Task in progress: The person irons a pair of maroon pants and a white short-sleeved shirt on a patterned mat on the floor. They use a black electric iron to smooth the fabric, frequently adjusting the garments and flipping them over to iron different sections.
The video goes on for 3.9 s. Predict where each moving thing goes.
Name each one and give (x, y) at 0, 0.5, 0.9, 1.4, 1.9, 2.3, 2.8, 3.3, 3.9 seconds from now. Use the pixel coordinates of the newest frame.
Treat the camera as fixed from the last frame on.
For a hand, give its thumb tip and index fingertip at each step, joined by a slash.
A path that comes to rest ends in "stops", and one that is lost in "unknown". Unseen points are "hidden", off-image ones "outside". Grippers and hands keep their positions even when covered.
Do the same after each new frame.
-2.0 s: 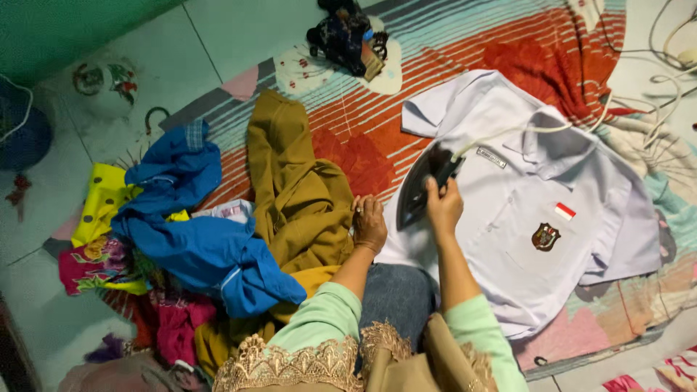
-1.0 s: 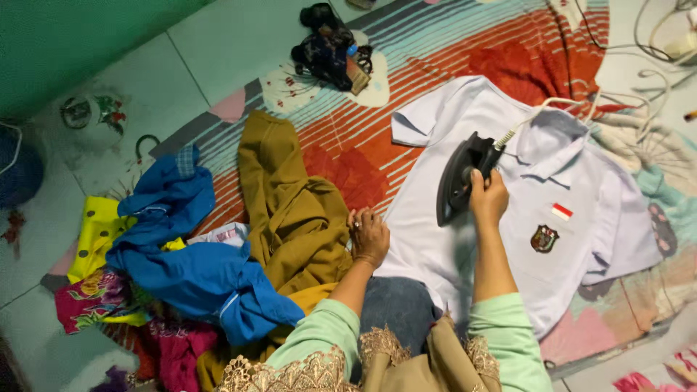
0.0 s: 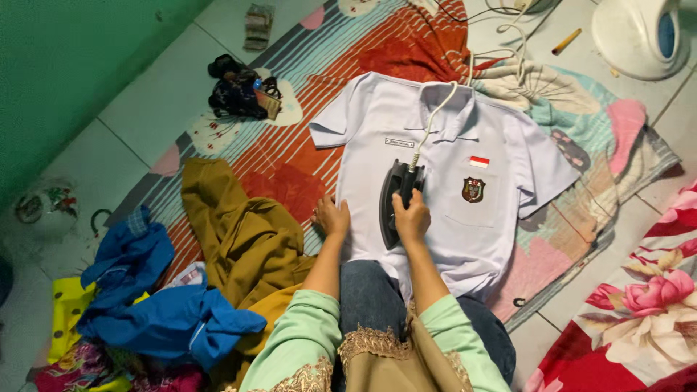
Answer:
black electric iron: (400, 200) (512, 196) (561, 208) (580, 202) (573, 193) stops
white short-sleeved shirt: (430, 183) (419, 189) (398, 198) (385, 199) (387, 201) (388, 154) (392, 146) (396, 151) (393, 156)
left hand: (345, 201)/(333, 197) (349, 167)/(335, 159) (303, 174)/(300, 176) (299, 160)/(281, 160) (305, 148)/(302, 144) (299, 88)/(293, 81) (327, 185)/(298, 170) (323, 225)/(313, 219) (295, 239)/(286, 226)
right hand: (395, 193)/(410, 188) (514, 195)/(526, 192) (574, 206)/(580, 206) (546, 177)/(561, 169) (467, 139)/(470, 137) (519, 77)/(520, 73) (447, 186)/(468, 172) (437, 235)/(446, 232) (461, 240)/(472, 221)

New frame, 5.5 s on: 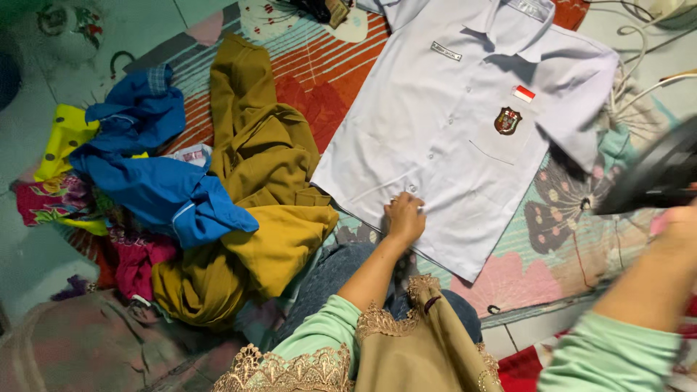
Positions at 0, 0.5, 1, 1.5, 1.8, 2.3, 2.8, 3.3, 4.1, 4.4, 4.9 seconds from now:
black electric iron: (657, 174) (466, 181) (456, 170) (453, 204) (445, 201) (453, 197) (457, 207) (502, 211) (512, 232) (517, 157) (472, 163)
left hand: (422, 216)/(423, 206) (403, 210)/(408, 205) (404, 212)/(409, 206) (401, 218)/(406, 214) (402, 218)/(407, 213) (400, 209)/(404, 206) (391, 187)/(394, 181) (410, 217)/(413, 213) stops
right hand: outside (479, 180)/(483, 177) (468, 166)/(477, 156) (467, 206)/(476, 193) (460, 201)/(469, 187) (464, 198)/(476, 198) (469, 200)/(479, 210) (518, 207)/(535, 210) (533, 230)/(548, 233) (536, 151)/(548, 154) (482, 159)/(498, 147)

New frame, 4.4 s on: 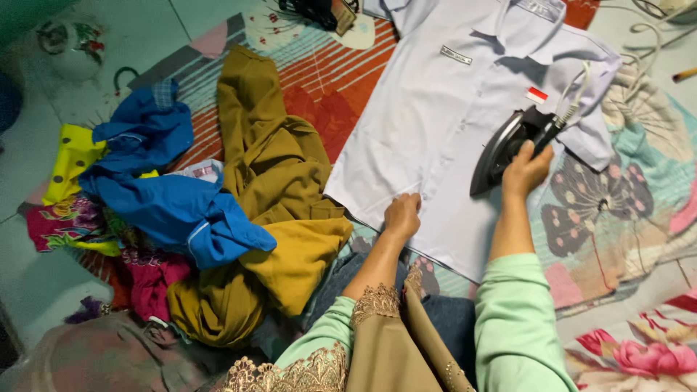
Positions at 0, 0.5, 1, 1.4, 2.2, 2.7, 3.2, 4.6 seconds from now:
black electric iron: (510, 149) (467, 159) (458, 203) (464, 232) (510, 234) (459, 190) (414, 155) (364, 159)
left hand: (411, 211)/(417, 207) (411, 211)/(415, 208) (410, 214)/(414, 211) (408, 218)/(413, 214) (409, 221)/(412, 216) (369, 194)/(364, 167) (359, 208)/(328, 164) (321, 187)/(317, 187)
right hand: (528, 142)/(539, 144) (476, 153)/(490, 140) (467, 202)/(480, 189) (470, 231)/(491, 230) (523, 234)/(543, 235) (477, 184)/(484, 182) (420, 149)/(434, 145) (367, 154)/(377, 151)

